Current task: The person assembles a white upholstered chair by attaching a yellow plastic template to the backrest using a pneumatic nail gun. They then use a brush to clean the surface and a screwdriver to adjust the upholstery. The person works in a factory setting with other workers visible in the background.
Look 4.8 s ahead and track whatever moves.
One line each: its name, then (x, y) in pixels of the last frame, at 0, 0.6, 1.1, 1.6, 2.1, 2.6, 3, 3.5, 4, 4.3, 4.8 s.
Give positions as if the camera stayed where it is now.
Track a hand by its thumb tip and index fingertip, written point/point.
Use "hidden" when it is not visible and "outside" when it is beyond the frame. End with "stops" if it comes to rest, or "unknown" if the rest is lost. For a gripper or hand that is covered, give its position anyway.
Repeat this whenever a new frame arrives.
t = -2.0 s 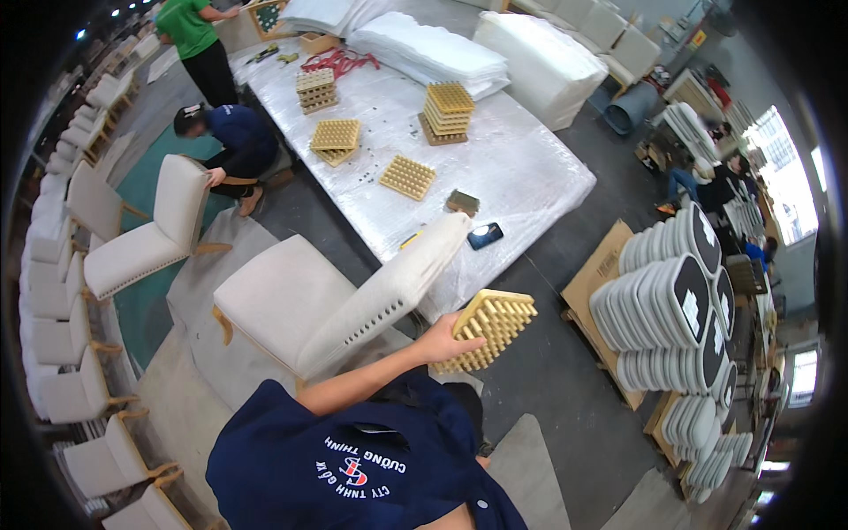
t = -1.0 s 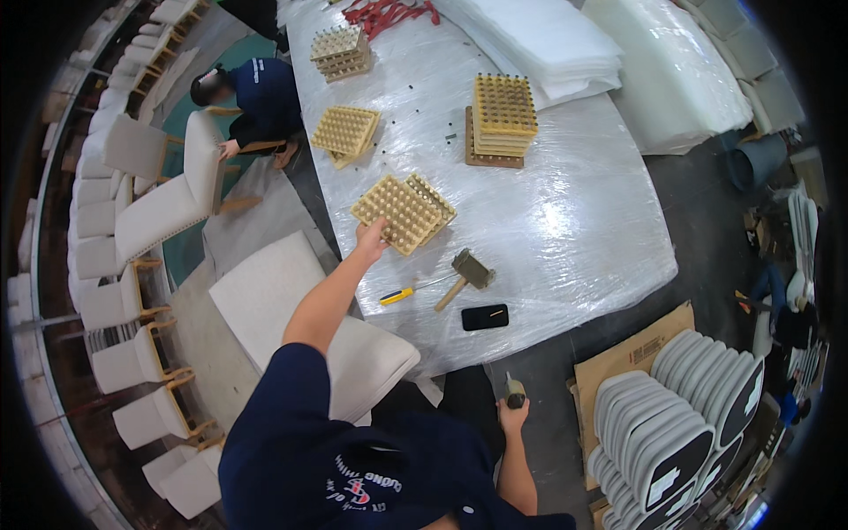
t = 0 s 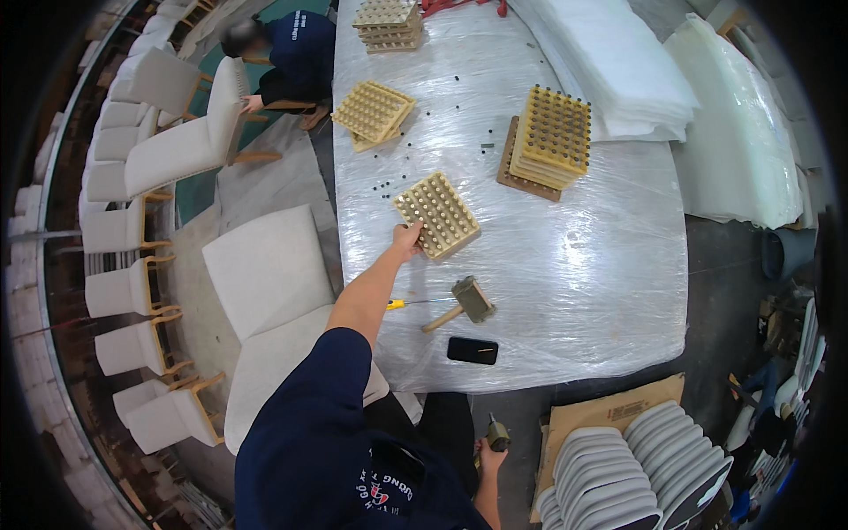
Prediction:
yellow pneumatic nail gun: (497, 435) (503, 434) (579, 340) (567, 325) (540, 327) (558, 330) (573, 333) (574, 325) (571, 326) (567, 322) (558, 322)
empty yellow peg tray: (436, 215) (438, 217) (450, 211) (460, 196) (538, 250) (630, 268) (638, 282) stops
empty yellow peg tray: (440, 220) (441, 222) (450, 216) (458, 201) (533, 253) (625, 270) (632, 283) stops
small stack of empty yellow peg trays: (372, 110) (372, 110) (372, 110) (372, 110) (372, 110) (372, 110) (372, 110) (372, 113) (377, 104) (382, 107) (585, 201)
left hand: (426, 218)/(420, 222) (431, 222)/(428, 223) (448, 202)/(443, 216) (456, 195)/(452, 205) (530, 256)/(518, 242) (633, 272)/(623, 261) (521, 220)/(523, 219) (368, 125)/(376, 132) (379, 109)/(375, 112) (373, 124)/(370, 123) (530, 224)/(543, 211)
right hand: (484, 434)/(491, 434) (489, 433)/(506, 432) (570, 337)/(569, 340) (559, 327)/(566, 321) (545, 339)/(557, 322) (548, 323)/(555, 307) (571, 340)/(576, 324) (571, 332)/(576, 322) (569, 333)/(573, 321) (566, 330)/(567, 319) (560, 333)/(563, 323)

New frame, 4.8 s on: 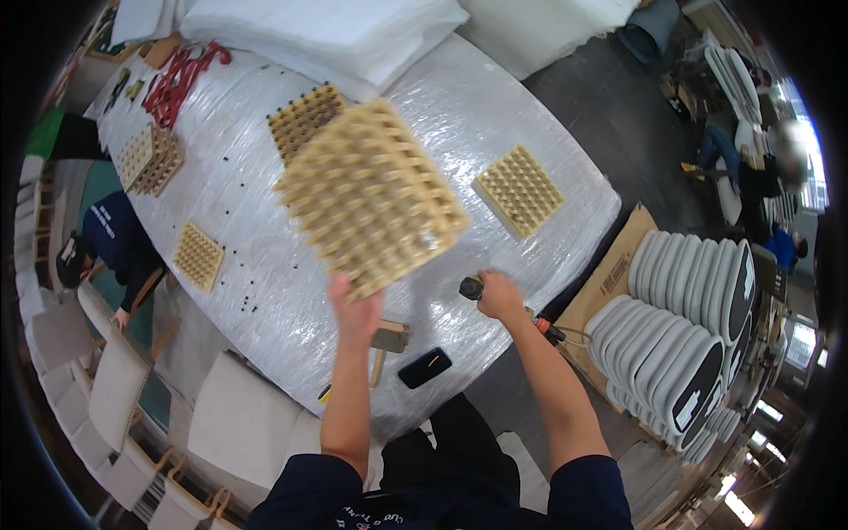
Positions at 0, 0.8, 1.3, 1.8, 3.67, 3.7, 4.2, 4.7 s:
small stack of empty yellow peg trays: (371, 199) (524, 184) (523, 197) stops
empty yellow peg tray: (199, 256) (199, 256) (199, 256) (194, 259) (534, 173) stops
left hand: (340, 273)/(352, 236) (531, 218)/(524, 210) (265, 284)/(263, 280) (218, 267)/(215, 268) (520, 228)/(531, 201) (520, 230)/(530, 201) (530, 232)/(535, 213) (283, 187)/(259, 184)

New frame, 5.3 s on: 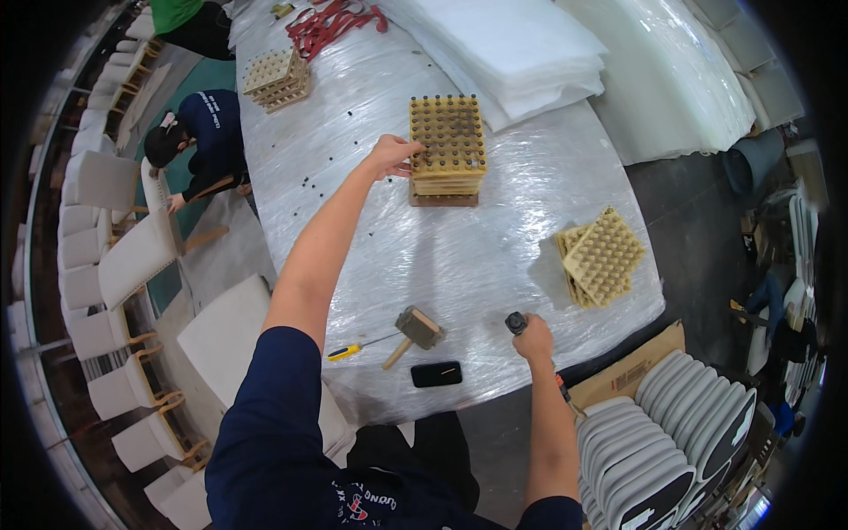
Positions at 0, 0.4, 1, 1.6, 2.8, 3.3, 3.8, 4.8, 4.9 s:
yellow pneumatic nail gun: (517, 323) (512, 328) (503, 412) hidden outside (220, 497) (203, 473) (188, 479) (193, 483)
yellow peg tray loaded with dark tacks: (445, 135) (448, 129) (267, 321) outside outside (228, 523) (209, 502) (192, 458) (195, 454)
left hand: (426, 143)/(418, 153) (427, 133)/(415, 144) (232, 320)/(235, 326) (221, 520)/(218, 507) outside/(263, 529) (213, 513)/(228, 503) (205, 496)/(210, 479) (196, 460)/(202, 445) (197, 453)/(204, 437)
right hand: (520, 333)/(524, 319) (517, 338)/(524, 320) (498, 406)/(515, 394) (405, 505)/(416, 510) outside/(275, 522) (219, 499)/(219, 492) (197, 473)/(198, 463) (183, 476)/(186, 470) (187, 477)/(192, 474)

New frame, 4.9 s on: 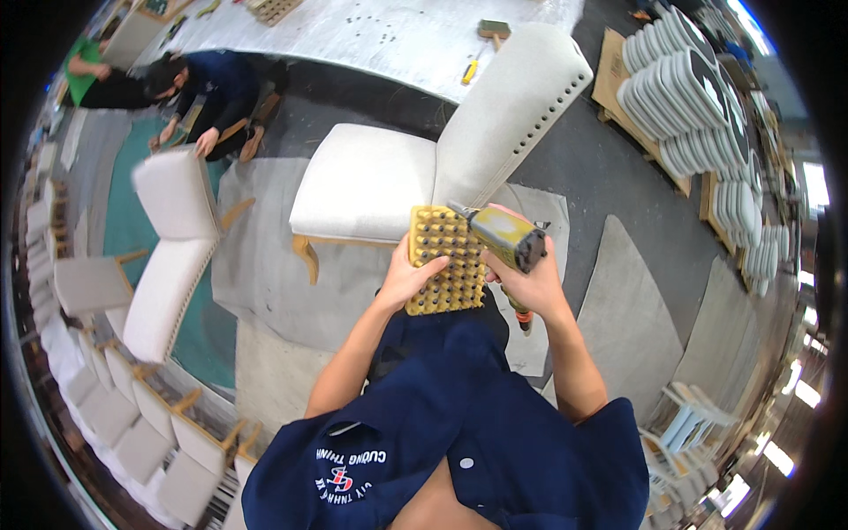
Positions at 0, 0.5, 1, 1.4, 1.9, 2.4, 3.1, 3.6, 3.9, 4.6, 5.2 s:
yellow pneumatic nail gun: (507, 237) (519, 230) (517, 219) (523, 222) (529, 222) (526, 256) (480, 264) (516, 236) (509, 237) (512, 240) (521, 239)
yellow peg tray loaded with dark tacks: (447, 260) (420, 263) (421, 263) (419, 263) (420, 264) (421, 259) (433, 259) (423, 254) stops
left hand: (446, 258)/(433, 231) (410, 266)/(400, 246) (412, 265)/(403, 244) (409, 266)/(401, 247) (411, 267)/(402, 247) (414, 262)/(403, 240) (430, 267)/(419, 240) (418, 259)/(407, 237) (420, 259)/(409, 235) (415, 265)/(403, 242) (414, 262)/(403, 239)
right hand: (487, 254)/(491, 214) (506, 228)/(529, 204) (506, 216)/(526, 189) (514, 222)/(532, 192) (521, 225)/(534, 191) (510, 259)/(526, 226) (461, 272)/(468, 241) (510, 238)/(525, 205) (506, 236)/(521, 206) (509, 240)/(523, 206) (514, 243)/(529, 206)

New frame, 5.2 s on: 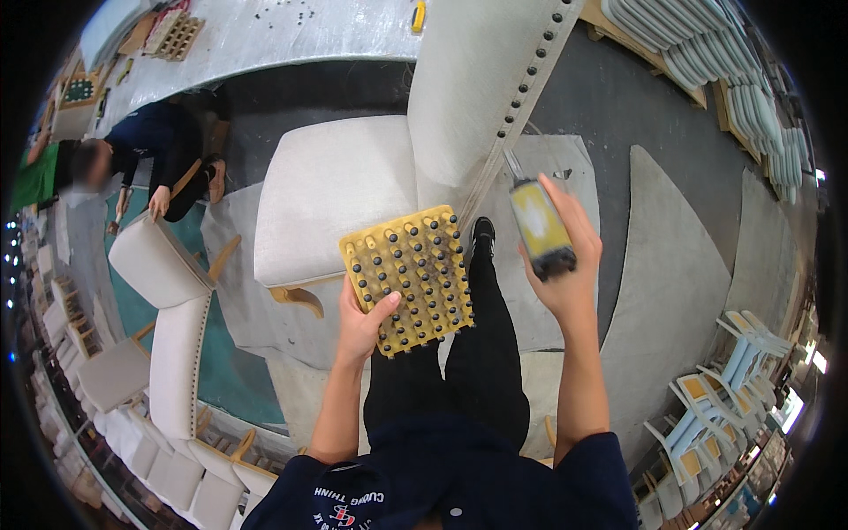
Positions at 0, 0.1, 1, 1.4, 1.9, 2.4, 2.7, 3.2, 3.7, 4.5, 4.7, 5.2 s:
yellow pneumatic nail gun: (542, 228) (549, 255) (494, 287) (536, 255) (516, 202) (498, 186) (501, 190) (498, 205) (511, 219) (496, 281) (497, 279) (507, 229)
left hand: (397, 292)/(378, 260) (395, 291)/(375, 259) (413, 294)/(389, 253) (401, 289)/(383, 258) (401, 297)/(384, 268) (404, 305)/(388, 280) (404, 305)/(389, 281) (404, 299)/(388, 273) (403, 298)/(387, 271) (415, 299)/(394, 262) (415, 298)/(396, 262) (409, 296)/(390, 266)
right hand: (533, 234)/(543, 172) (538, 255)/(547, 202) (475, 310)/(464, 249) (506, 281)/(518, 216) (511, 202)/(513, 158) (492, 195)/(491, 152) (496, 197)/(494, 154) (496, 210)/(492, 159) (504, 228)/(500, 169) (471, 297)/(467, 254) (476, 298)/(472, 255) (492, 235)/(505, 186)

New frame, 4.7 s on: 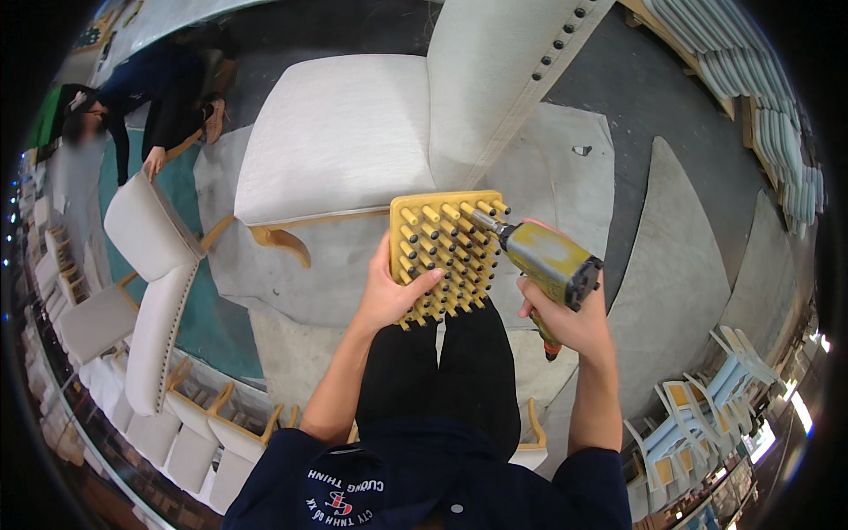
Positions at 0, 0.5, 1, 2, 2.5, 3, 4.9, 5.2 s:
yellow pneumatic nail gun: (551, 262) (575, 204) (551, 180) (584, 246) (541, 253) (543, 188) (542, 236) (562, 204)
yellow peg tray loaded with dark tacks: (445, 256) (438, 254) (438, 254) (437, 252) (437, 256) (430, 258) (431, 257) (424, 252)
right hand: (523, 282)/(524, 229) (553, 208)/(583, 152) (539, 184)/(558, 129) (558, 260)/(561, 208) (520, 275)/(518, 227) (537, 189)/(549, 141) (523, 257)/(523, 218) (554, 210)/(569, 159)

